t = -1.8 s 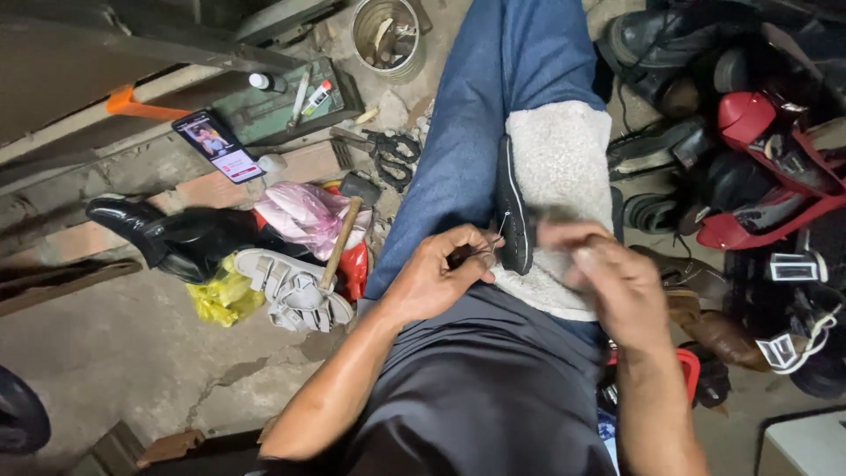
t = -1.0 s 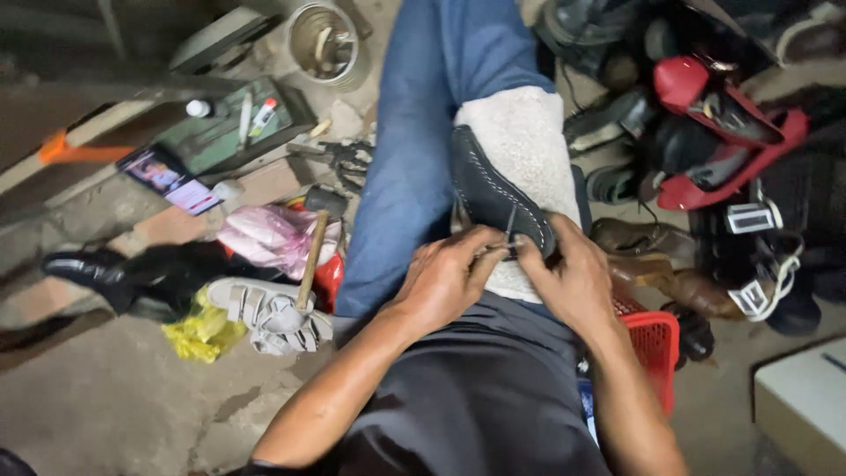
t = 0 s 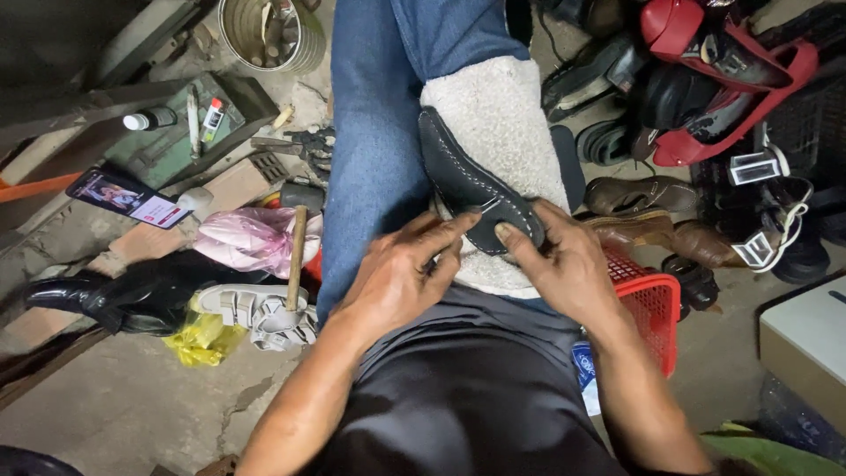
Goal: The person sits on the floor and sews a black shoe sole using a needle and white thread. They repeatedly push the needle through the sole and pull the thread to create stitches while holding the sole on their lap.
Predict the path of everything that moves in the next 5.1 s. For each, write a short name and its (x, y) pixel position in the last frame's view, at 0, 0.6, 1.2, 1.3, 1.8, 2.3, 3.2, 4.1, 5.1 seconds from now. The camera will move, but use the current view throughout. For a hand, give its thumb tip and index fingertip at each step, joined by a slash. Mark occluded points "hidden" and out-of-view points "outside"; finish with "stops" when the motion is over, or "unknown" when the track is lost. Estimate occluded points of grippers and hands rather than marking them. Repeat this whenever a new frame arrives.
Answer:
black shoe sole: (477, 185) (443, 203) (434, 204) (437, 206) (429, 204) (429, 204) (444, 190) (440, 189) (474, 186)
sewing awl needle: (478, 212) (433, 218) (421, 221) (423, 223) (351, 243) (359, 245) (419, 230) (408, 243) (437, 195)
white thread: hidden (477, 205) (483, 234) (456, 214) (407, 225) (414, 222) (433, 213) (475, 246) (475, 201)
left hand: (452, 248)/(479, 222) (413, 239)/(431, 225) (420, 228)/(424, 226) (427, 230)/(426, 225) (389, 257)/(343, 266) (381, 245)/(368, 268) (425, 231)/(409, 262) (430, 252)/(435, 256) (431, 236)/(439, 210)
right hand: (500, 234)/(517, 243) (506, 224)/(505, 225) (494, 255)/(480, 250) (479, 228)/(463, 217) (481, 228)/(466, 203) (529, 277)/(530, 293) (453, 233)/(465, 207) (517, 237)/(509, 241) (500, 225)/(508, 236)

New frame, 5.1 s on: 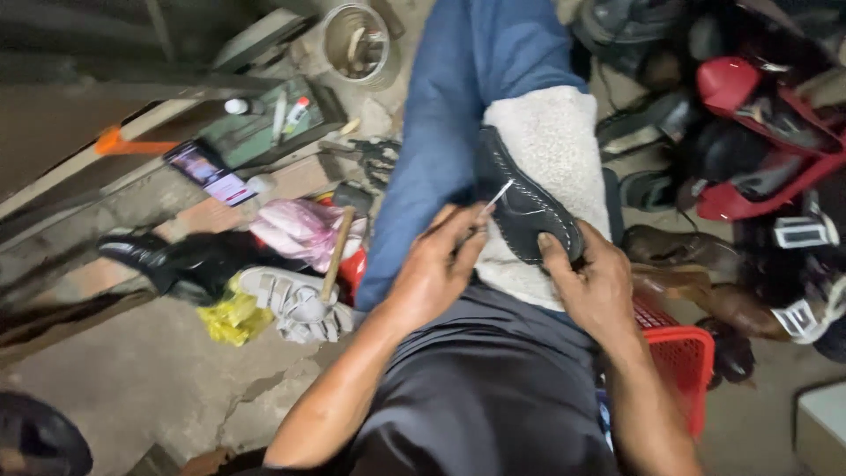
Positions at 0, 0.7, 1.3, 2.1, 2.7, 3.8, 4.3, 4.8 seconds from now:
black shoe sole: (525, 201) (525, 197) (523, 197) (489, 211) (488, 206) (477, 202) (479, 199) (488, 197)
sewing awl needle: (492, 202) (552, 224) (541, 226) (477, 224) (470, 221) (409, 232) (446, 217) (469, 223)
white thread: (524, 212) (524, 212) (524, 212) (560, 203) (515, 237) (451, 217) (482, 209) (458, 201)
left hand: (480, 240)/(492, 217) (521, 252)/(548, 234) (502, 258)/(538, 236) (443, 240)/(472, 233) (469, 226)/(472, 223) (430, 238)/(414, 258) (459, 219)/(463, 216) (470, 226)/(451, 249)
right hand: (545, 240)/(550, 252) (558, 246)/(556, 257) (548, 250)/(559, 263) (625, 219)/(652, 208) (531, 255)/(517, 247) (553, 277)/(552, 288) (474, 265)/(501, 206) (491, 251)/(521, 267)

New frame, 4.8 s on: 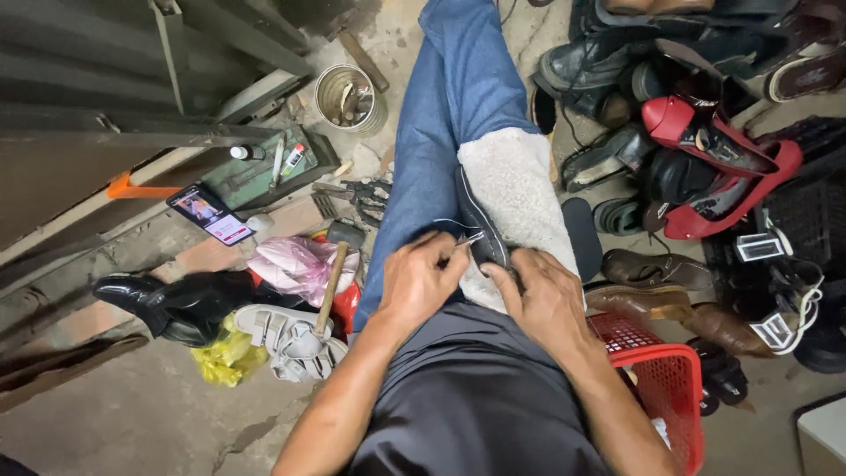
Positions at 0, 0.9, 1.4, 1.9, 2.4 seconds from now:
black shoe sole: (480, 221) (486, 223) (497, 225) (506, 222) (502, 220)
sewing awl needle: (463, 243) (451, 264) (491, 245) (513, 243) (508, 239)
white thread: (452, 223) (509, 249) hidden hidden hidden
left hand: (464, 246)/(447, 268) (471, 264)/(477, 259) (484, 265)/(485, 246) (493, 271)/(515, 251) (477, 269)/(505, 250)
right hand: (484, 269)/(514, 284) (515, 273)/(519, 244) (530, 261)/(539, 275) (539, 260)/(546, 279) (521, 263)/(534, 272)

